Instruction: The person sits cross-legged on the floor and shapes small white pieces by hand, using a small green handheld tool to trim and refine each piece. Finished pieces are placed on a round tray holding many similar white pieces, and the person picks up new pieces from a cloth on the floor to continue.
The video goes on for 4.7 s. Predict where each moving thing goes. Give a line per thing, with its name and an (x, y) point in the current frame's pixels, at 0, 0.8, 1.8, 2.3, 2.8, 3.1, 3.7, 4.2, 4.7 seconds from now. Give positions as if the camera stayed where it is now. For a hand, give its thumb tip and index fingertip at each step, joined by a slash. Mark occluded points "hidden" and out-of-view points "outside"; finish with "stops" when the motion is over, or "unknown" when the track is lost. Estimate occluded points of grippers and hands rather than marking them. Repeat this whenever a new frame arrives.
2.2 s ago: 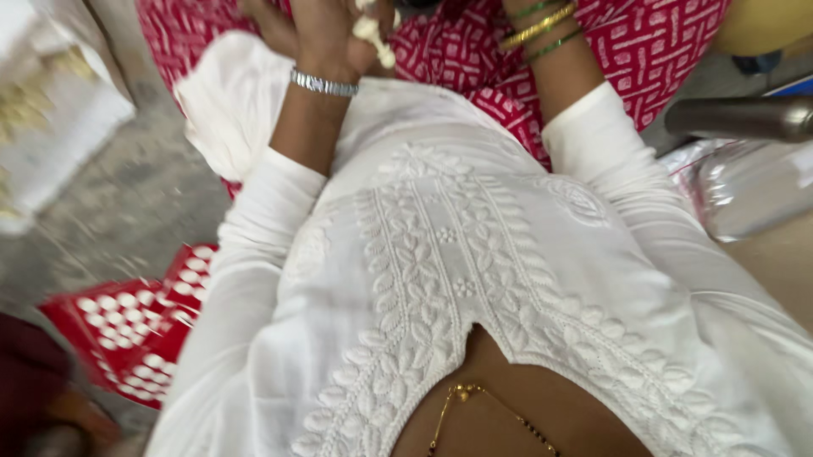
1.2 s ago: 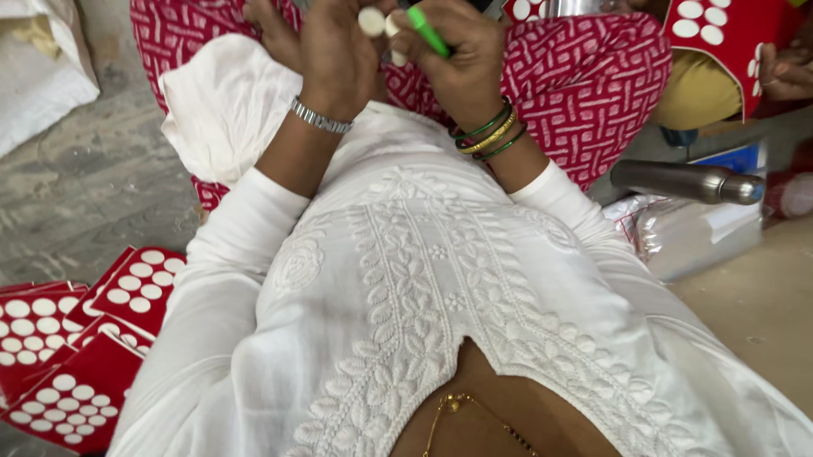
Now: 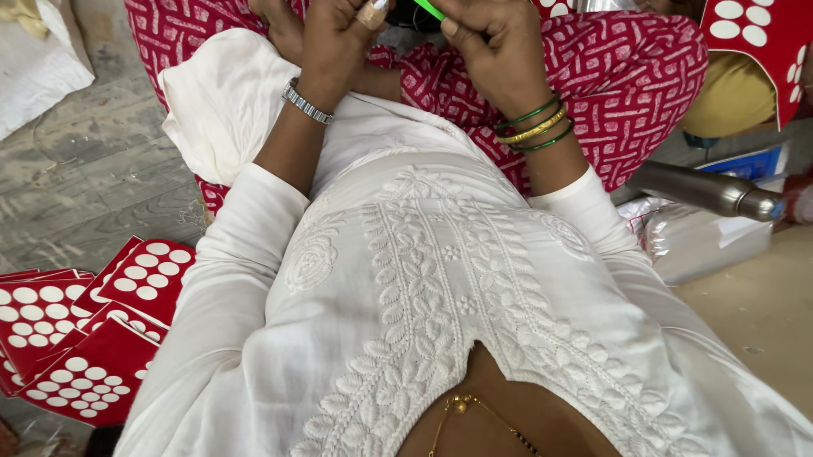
green craft knife: (429, 9) (441, 6) outside (457, 3) (452, 13) outside outside outside outside
white chess piece: hidden hidden hidden hidden (421, 13) outside hidden hidden hidden
left hand: (383, 0)/(390, 7) (392, 1)/(382, 14) outside/(441, 4) unknown
right hand: (444, 21)/outside (450, 16)/outside (465, 3)/outside unknown

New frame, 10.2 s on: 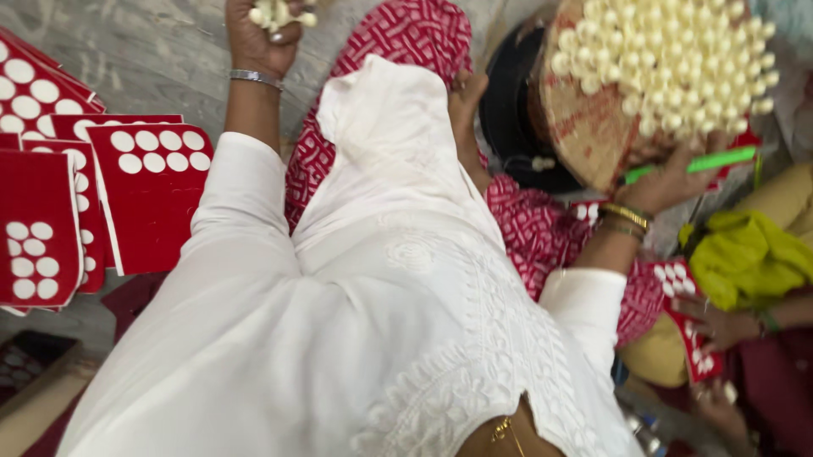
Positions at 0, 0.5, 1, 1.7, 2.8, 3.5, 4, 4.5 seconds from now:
green craft knife: (696, 164) hidden hidden (491, 245) (497, 239) (521, 229) (537, 199) (498, 186)
handful of white chess pawns: hidden (452, 166) (441, 198) (448, 207) (438, 209) (449, 199) (451, 186) (442, 178)
white chess pawn: hidden hidden hidden hidden (498, 211) (493, 210) (492, 189) hidden
right hand: (694, 137)/(725, 128) (550, 184)/(550, 191) unknown

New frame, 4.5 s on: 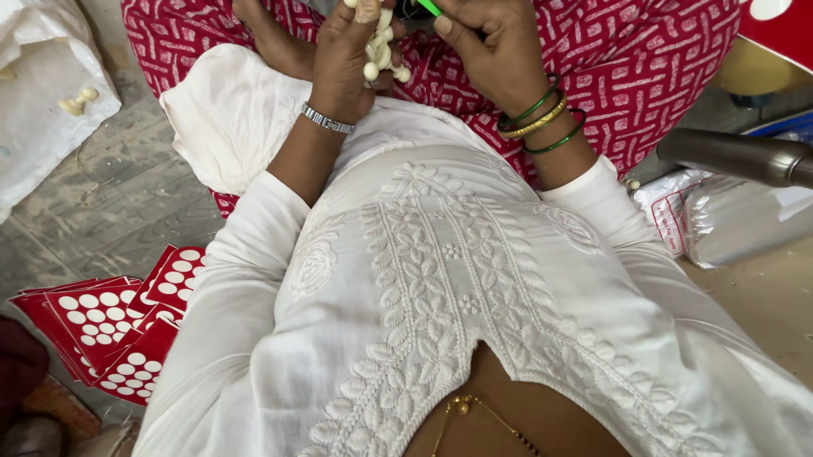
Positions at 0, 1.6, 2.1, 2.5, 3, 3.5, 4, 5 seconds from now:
green craft knife: (429, 6) hidden hidden hidden hidden (473, 27) (428, 3) (427, 13)
handful of white chess pawns: (381, 53) (395, 48) (401, 62) (393, 61) (380, 42) (380, 46) (377, 37) (380, 50)
left hand: outside/(385, 2) outside outside/(407, 26) (401, 9)/(409, 21) outside/(389, 5) outside/(389, 10) outside/(384, 4) outside/(389, 11)

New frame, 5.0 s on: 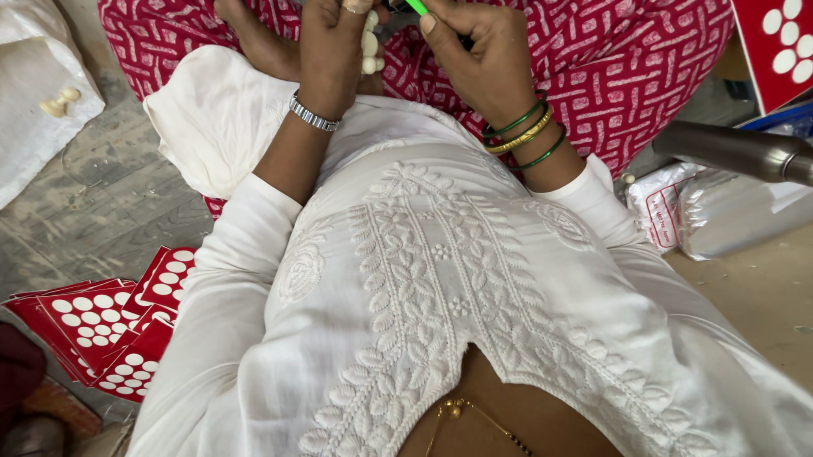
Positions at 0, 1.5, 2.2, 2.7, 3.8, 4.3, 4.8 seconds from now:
green craft knife: (417, 6) (423, 1) outside outside hidden hidden outside
handful of white chess pawns: (371, 46) (368, 41) (367, 35) (369, 26) (376, 29) (384, 33) (388, 45)
left hand: outside/(379, 5) outside/(375, 2) outside outside outside outside/(395, 4) outside/(397, 1)
right hand: (425, 19)/outside (421, 3)/(434, 24) outside/(429, 4) outside unknown

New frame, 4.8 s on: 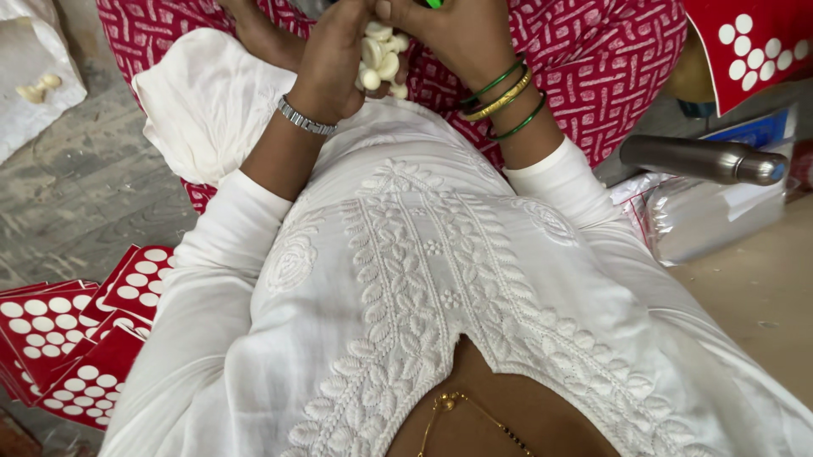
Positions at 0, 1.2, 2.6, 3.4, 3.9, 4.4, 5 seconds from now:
green craft knife: (433, 4) outside outside hidden hidden hidden (445, 52)
handful of white chess pawns: (380, 58) (363, 52) (348, 48) (358, 37) (360, 44) (361, 49) (366, 33)
left hand: outside/(389, 18) (397, 30)/outside outside outside unknown
right hand: (386, 2)/(409, 0) outside (417, 9)/(421, 8) unknown

